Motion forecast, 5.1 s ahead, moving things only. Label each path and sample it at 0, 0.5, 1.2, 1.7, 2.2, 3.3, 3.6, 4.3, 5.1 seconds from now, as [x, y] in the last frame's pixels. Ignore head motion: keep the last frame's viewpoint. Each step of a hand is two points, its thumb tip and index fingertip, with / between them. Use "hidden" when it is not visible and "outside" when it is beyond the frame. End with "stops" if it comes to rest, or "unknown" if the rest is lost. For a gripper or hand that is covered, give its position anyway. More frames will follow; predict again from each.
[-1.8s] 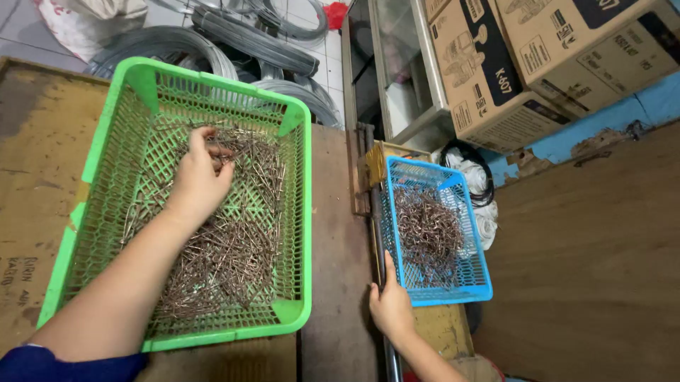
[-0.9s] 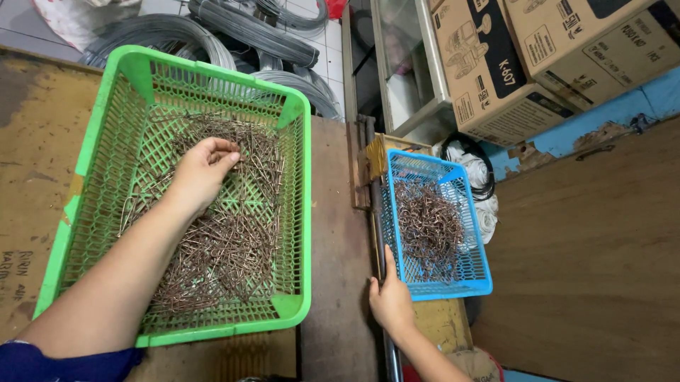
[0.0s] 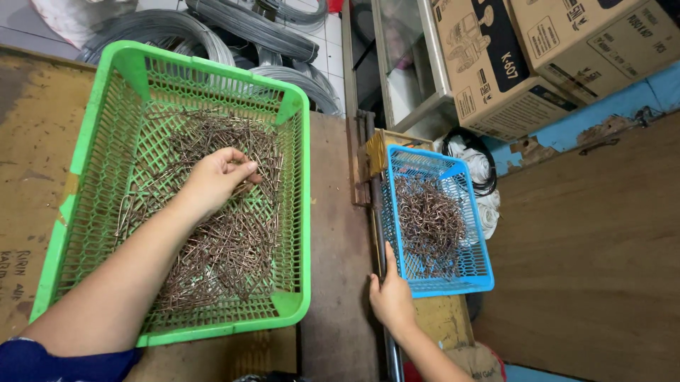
long steel cutter lever: [380, 241] [380, 240] [378, 240] [381, 244] [380, 240] [425, 239] [425, 239] [411, 246] [386, 246]
bent copper wire piece: hidden hidden hidden hidden [228, 169] [342, 169] [343, 172] [349, 170] [355, 169]
left hand: [252, 168]/[253, 167] [253, 204]/[245, 144] [224, 243]/[227, 239] [256, 201]/[255, 203] [232, 177]/[240, 164] [329, 179]/[331, 175] [330, 185]/[327, 184] [343, 179]/[342, 166] [359, 172]/[362, 145]
right hand: [377, 279]/[392, 243] [377, 280]/[391, 243] [374, 281]/[389, 245] [378, 286]/[392, 249] [376, 283]/[393, 246] [421, 273]/[424, 225] [421, 272]/[424, 224] [407, 285]/[414, 236] [384, 291]/[402, 249]

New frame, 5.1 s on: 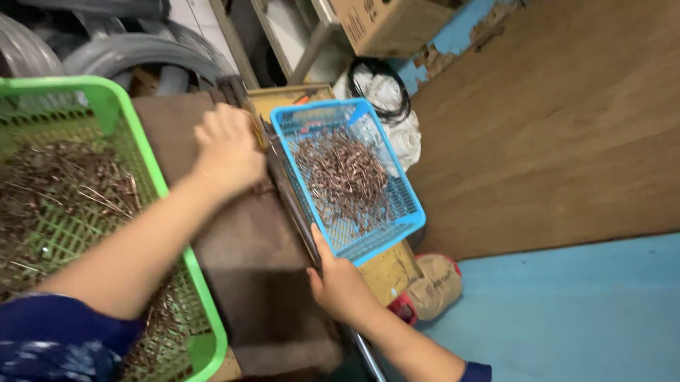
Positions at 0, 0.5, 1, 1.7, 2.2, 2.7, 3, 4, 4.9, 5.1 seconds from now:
long steel cutter lever: [303, 228] [304, 226] [305, 231] [303, 225] [305, 232] [299, 232] [323, 216] [296, 231] [310, 223] [310, 221]
left hand: [250, 154]/[240, 121] [355, 217]/[344, 187] [350, 220]/[342, 192] [343, 222]/[338, 201] [309, 196]/[302, 192] [239, 153]/[233, 150] [241, 167]/[239, 164] [189, 209]/[180, 169] [144, 264]/[121, 234] [140, 260]/[126, 231]
right hand: [315, 275]/[321, 225] [312, 277]/[320, 231] [311, 270]/[317, 245] [309, 266]/[318, 255] [306, 270]/[318, 231] [309, 277]/[316, 230] [328, 259]/[327, 197] [303, 278]/[309, 229] [317, 259]/[321, 217] [317, 258]/[320, 217]

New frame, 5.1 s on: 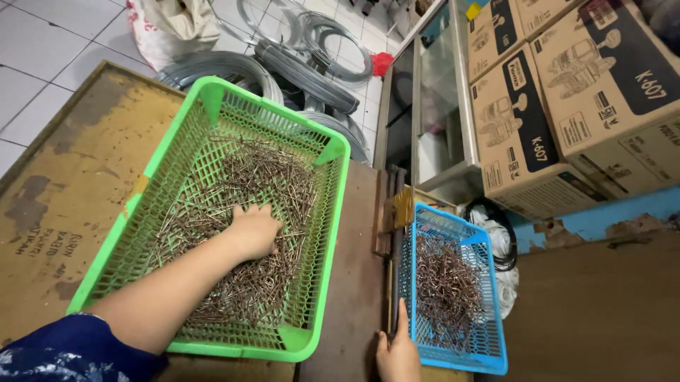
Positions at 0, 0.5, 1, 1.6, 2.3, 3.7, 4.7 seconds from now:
long steel cutter lever: [395, 301] [397, 299] [396, 299] [397, 300] [399, 299] [447, 309] [434, 303]
bent copper wire piece: hidden hidden [292, 233] [297, 226] hidden hidden [377, 215]
left hand: [277, 253]/[279, 228] [285, 246]/[283, 239] [281, 240]/[290, 226] [291, 232]/[286, 227] [268, 260]/[269, 252] [364, 209]/[363, 210] [374, 223]/[378, 206]
right hand: [385, 338]/[406, 303] [389, 338]/[408, 301] [388, 339]/[407, 302] [389, 341]/[408, 304] [391, 339]/[409, 302] [438, 332]/[444, 288] [424, 341]/[437, 297]

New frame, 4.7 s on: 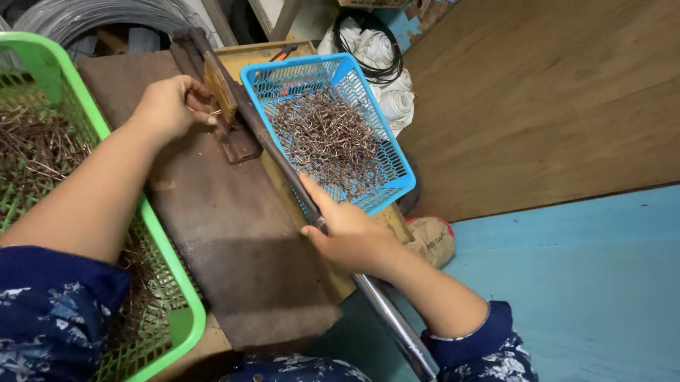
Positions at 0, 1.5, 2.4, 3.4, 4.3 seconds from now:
long steel cutter lever: [299, 187] [285, 198] [283, 205] [283, 201] [318, 184]
bent copper wire piece: [216, 112] [223, 116] [239, 111] hidden hidden
left hand: [213, 126]/[205, 101] [215, 127]/[190, 81] [335, 193]/[332, 162] [322, 188]/[321, 158] [207, 128]/[207, 122]
right hand: [305, 232]/[301, 177] [292, 244]/[293, 197] [298, 248]/[299, 224] [289, 241]/[301, 215] [319, 216]/[309, 155]

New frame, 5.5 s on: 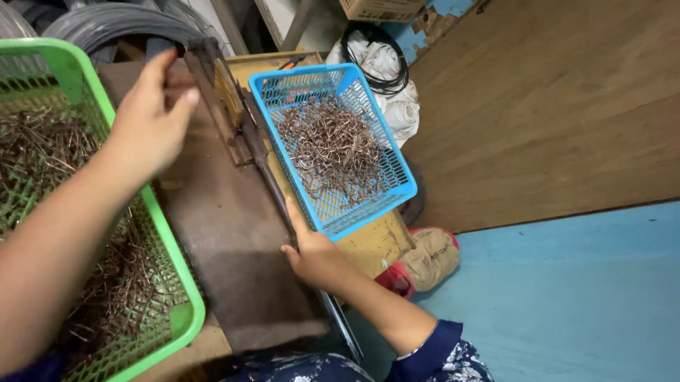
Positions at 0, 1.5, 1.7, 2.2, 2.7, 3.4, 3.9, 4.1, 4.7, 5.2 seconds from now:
long steel cutter lever: [278, 202] [288, 198] [289, 198] [288, 198] [288, 197] [287, 197] [287, 199] [287, 198] [309, 186] [305, 184]
bent copper wire piece: hidden hidden hidden hidden hidden hidden [54, 201] [61, 185] [169, 142] [226, 119]
left hand: [192, 95]/[167, 48] [119, 266]/[104, 209] [115, 256]/[109, 221] [78, 204]/[90, 196] [80, 204]/[93, 191] [62, 204]/[74, 204] [59, 212]/[64, 204] [55, 212]/[53, 196] [181, 123]/[182, 130] [219, 132]/[219, 128]
right hand: [289, 251]/[294, 198] [299, 236]/[298, 194] [300, 240]/[298, 195] [301, 240]/[299, 196] [300, 239]/[299, 195] [299, 239]/[297, 194] [297, 240]/[299, 194] [296, 242]/[297, 195] [315, 224]/[303, 173] [311, 226]/[303, 170]

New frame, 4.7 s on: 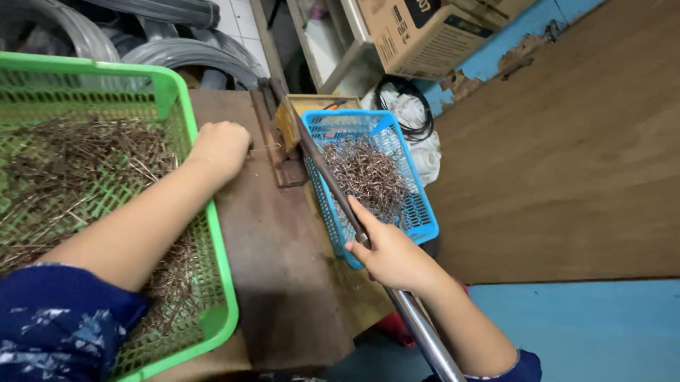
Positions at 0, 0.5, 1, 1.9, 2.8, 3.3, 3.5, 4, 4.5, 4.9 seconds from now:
long steel cutter lever: [351, 215] [348, 213] [325, 221] [321, 228] [317, 223] [317, 227] [315, 226] [319, 226] [368, 203] [344, 211]
bent copper wire piece: [227, 160] [275, 146] [290, 143] [278, 147] hidden hidden hidden hidden hidden hidden
left hand: [237, 144]/[236, 150] [266, 157]/[266, 153] [274, 153]/[274, 147] [365, 224]/[362, 189] [359, 226]/[359, 200] [358, 228]/[359, 200] [357, 227]/[359, 197] [275, 158]/[266, 132] [279, 162]/[279, 167] [254, 180]/[248, 178]
right hand: [353, 252]/[347, 202] [349, 253]/[347, 200] [326, 265]/[329, 220] [317, 274]/[329, 233] [319, 266]/[330, 242] [318, 266]/[328, 242] [318, 265]/[327, 241] [323, 271]/[328, 222] [368, 231]/[359, 184] [346, 261]/[352, 203]

